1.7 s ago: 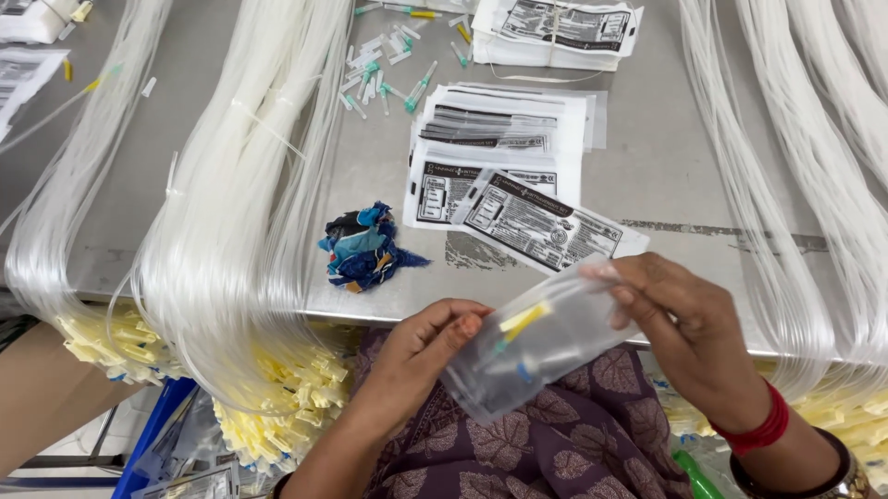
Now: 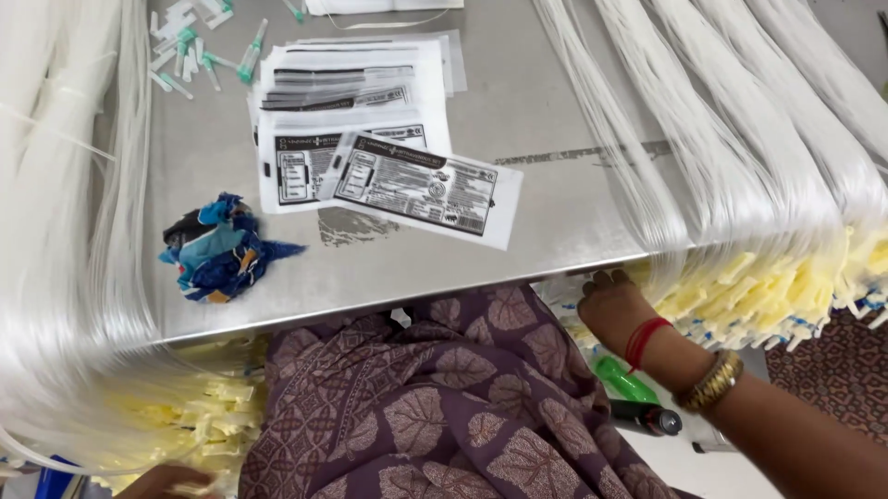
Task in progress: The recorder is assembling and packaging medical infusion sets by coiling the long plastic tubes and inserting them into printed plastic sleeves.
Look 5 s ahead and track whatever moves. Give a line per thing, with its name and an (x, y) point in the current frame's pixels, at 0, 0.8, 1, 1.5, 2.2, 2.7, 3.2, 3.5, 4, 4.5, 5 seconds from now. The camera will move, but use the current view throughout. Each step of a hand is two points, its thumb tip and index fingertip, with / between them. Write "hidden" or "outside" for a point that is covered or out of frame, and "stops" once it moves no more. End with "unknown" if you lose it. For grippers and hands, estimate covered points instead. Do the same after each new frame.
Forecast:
clear infusion tube with yellow connector: hidden (393, 407) (345, 334) (369, 312) (367, 371) (371, 384) (367, 373) (363, 351) (431, 321) (617, 185) (606, 184)
printed plastic sleeve: (420, 189) (420, 189) (420, 189) (420, 189) (420, 189) (420, 189) (420, 189) (420, 189) (420, 189) (400, 194) (389, 244)
left hand: (249, 498)/(255, 472) (395, 426)/(382, 429) (301, 414)/(314, 429) (362, 342)/(387, 363) (314, 468)/(335, 473) (320, 450)/(332, 467) (326, 375)/(350, 414) (346, 366)/(345, 321) (444, 354)/(483, 321) (495, 282)/(476, 222) (489, 295)/(455, 270)
right hand: (602, 315)/(598, 312) (406, 402)/(399, 369) (411, 292)/(399, 279) (455, 408)/(473, 386) (478, 203)/(471, 207) (487, 207)/(472, 213) (382, 352)/(393, 335) (359, 281)/(336, 274) (446, 289)/(402, 238) (614, 159)/(595, 171) (606, 157)/(585, 159)

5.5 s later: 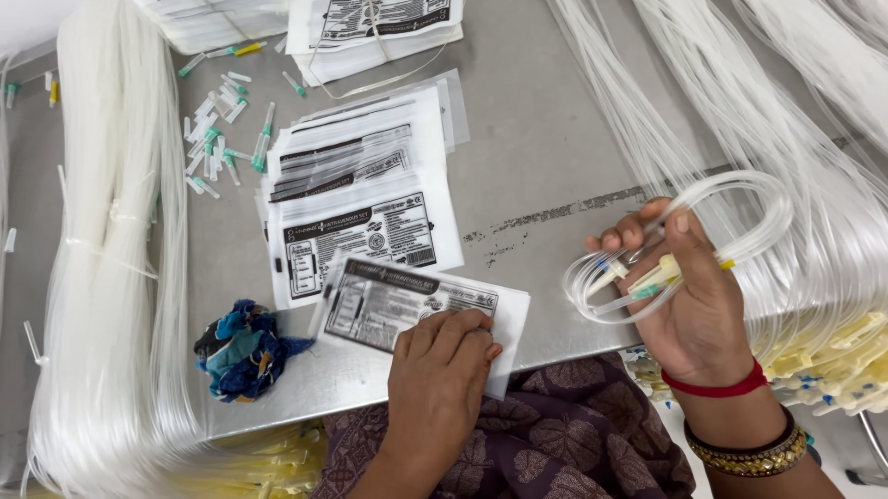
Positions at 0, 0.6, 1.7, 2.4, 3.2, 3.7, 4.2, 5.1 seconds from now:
clear infusion tube with yellow connector: (676, 249) (654, 264) (541, 327) (609, 305) (586, 314) (529, 339) (458, 435) (424, 439)
printed plastic sleeve: (420, 316) (424, 310) (425, 312) (419, 310) (413, 348) (404, 409) (343, 434) (327, 411)
left hand: (497, 350)/(489, 341) (511, 361)/(486, 346) (491, 343)/(488, 343) (496, 332)/(497, 330) (491, 342)/(490, 343) (481, 360)/(485, 356) (447, 392)/(460, 378) (413, 449)/(394, 441)
right hand: (681, 214)/(647, 220) (669, 224)/(626, 227) (522, 342)/(531, 327) (584, 285)/(571, 266) (604, 291)/(543, 274) (527, 361)/(526, 254) (506, 384)/(484, 301) (466, 464)/(443, 434)

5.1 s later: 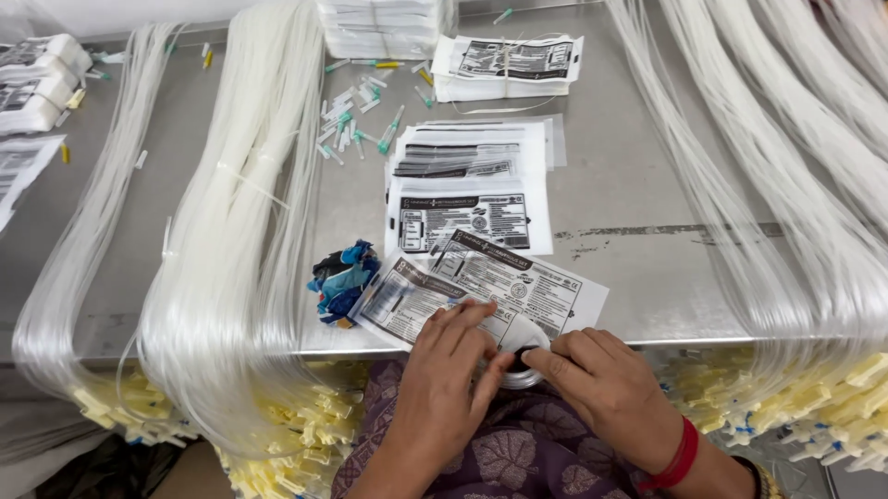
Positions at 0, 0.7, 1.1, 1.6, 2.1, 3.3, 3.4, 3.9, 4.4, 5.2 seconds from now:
clear infusion tube with yellow connector: (513, 353) (433, 347) (434, 341) hidden hidden hidden hidden hidden hidden hidden
printed plastic sleeve: (437, 316) (444, 340) (458, 326) (495, 329) hidden (306, 208) stops
clear infusion tube with yellow connector: hidden hidden hidden hidden hidden (528, 320) (534, 281) (506, 387) (463, 386) (459, 377)
left hand: (506, 357)/(489, 349) (522, 353)/(525, 350) (560, 361)/(547, 345) (508, 354)/(511, 316) unknown
right hand: (541, 383)/(529, 353) (530, 379)/(527, 351) (544, 347)/(555, 343) (577, 373)/(562, 325) (702, 398)/(684, 374) (592, 285)/(577, 272) (619, 266)/(607, 260) (611, 272)/(595, 272) (595, 254)/(583, 258) (539, 371)/(531, 375)

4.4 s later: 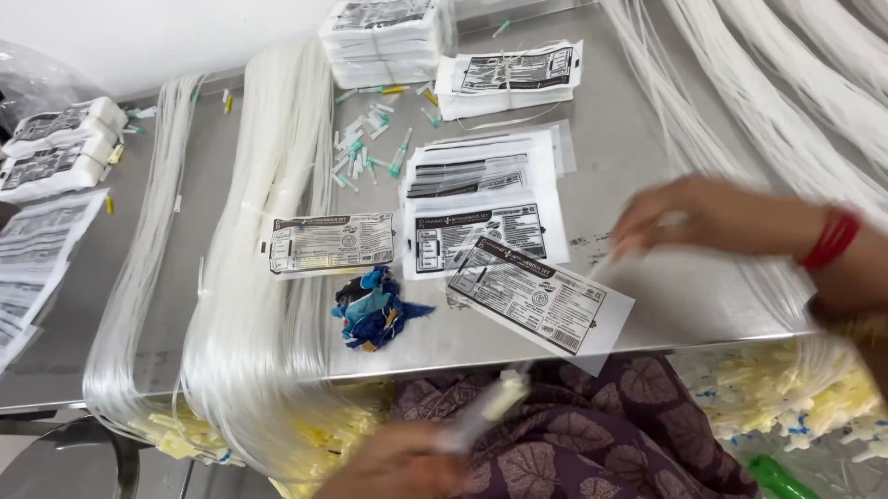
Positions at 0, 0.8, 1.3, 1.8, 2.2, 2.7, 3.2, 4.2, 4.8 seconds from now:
clear infusion tube with yellow connector: (493, 405) (488, 397) (521, 379) (588, 388) (748, 272) (738, 261) (732, 249) (698, 261) (709, 269)
printed plastic sleeve: (538, 298) (538, 298) (538, 298) (538, 298) (533, 276) (520, 270) (523, 268) (523, 285) (523, 282)
left hand: (451, 447)/(459, 458) (459, 376)/(475, 396) (527, 400)/(501, 338) (588, 427)/(625, 414) (608, 346)/(601, 346) (597, 315)/(573, 307) (594, 313)/(587, 312) (608, 303)/(599, 296) (613, 301)/(601, 296)
right hand: (621, 263)/(609, 267) (569, 388)/(562, 392) (549, 323)/(515, 306) (592, 382)/(539, 314) (759, 242)/(737, 239) (759, 227)/(737, 224) (743, 226)/(727, 222) (694, 224)/(692, 228) (743, 245)/(695, 234)

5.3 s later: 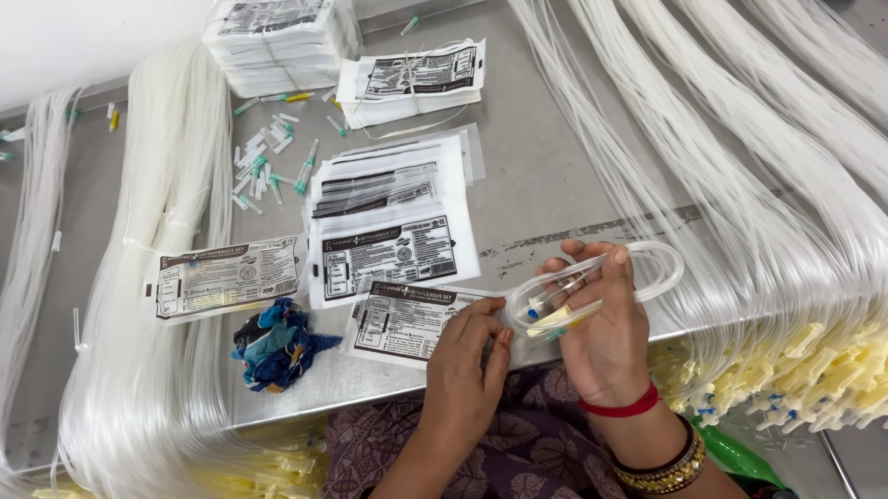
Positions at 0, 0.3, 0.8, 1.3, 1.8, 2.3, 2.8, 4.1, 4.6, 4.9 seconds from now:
clear infusion tube with yellow connector: (594, 290) (596, 293) (589, 321) (575, 330) (580, 310) (583, 307) (540, 344) hidden hidden hidden
printed plastic sleeve: (423, 326) (422, 330) (421, 333) (420, 344) (432, 387) (427, 391) (429, 376) (178, 240) (230, 242) (230, 242)
left hand: (510, 336)/(499, 336) (509, 337)/(504, 334) (484, 323)/(489, 332) (496, 337)/(491, 344) (505, 350)/(501, 355) (506, 349)/(501, 353) (504, 355)/(505, 353) (231, 254)/(234, 229) (376, 369)/(372, 317) outside/(563, 400)
right hand: (625, 250)/(591, 250) (631, 256)/(593, 257) (623, 297)/(589, 289) (605, 299)/(566, 301) (615, 270)/(577, 276) (614, 271)/(582, 279) (548, 348)/(539, 279) (616, 429)/(600, 396) (688, 406)/(684, 401) (682, 409)/(665, 384)

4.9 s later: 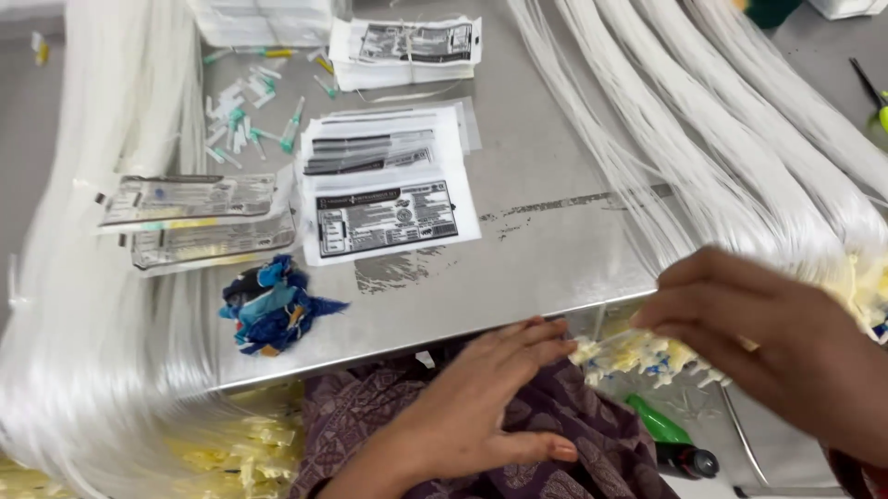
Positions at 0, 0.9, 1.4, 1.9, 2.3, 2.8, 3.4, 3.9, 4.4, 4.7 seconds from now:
clear infusion tube with yellow connector: (610, 337) (417, 410) (355, 276) (288, 347) (242, 379) (122, 379) (398, 374) (441, 365) (576, 215) (605, 210)
stack of printed plastic sleeves: (387, 182) (387, 182) (387, 182) (387, 182) (387, 182) (387, 182) (387, 182) (387, 182) (387, 182) (403, 162)
left hand: (568, 453)/(562, 340) (415, 418)/(413, 401) (202, 380)/(242, 376) (218, 394)/(250, 405) (308, 368)/(331, 374) (293, 392)/(313, 403) (363, 391)/(363, 364) (453, 399)/(476, 382) (438, 273)/(431, 264) (452, 288)/(424, 224)
right hand: (668, 338)/(652, 318) (440, 409)/(429, 387) (553, 264)/(539, 271) (543, 221)/(533, 227) (536, 208)/(522, 217) (547, 234)/(536, 242) (388, 312)/(368, 311) (454, 364)/(397, 319) (581, 185)/(570, 195) (631, 179)/(601, 193)

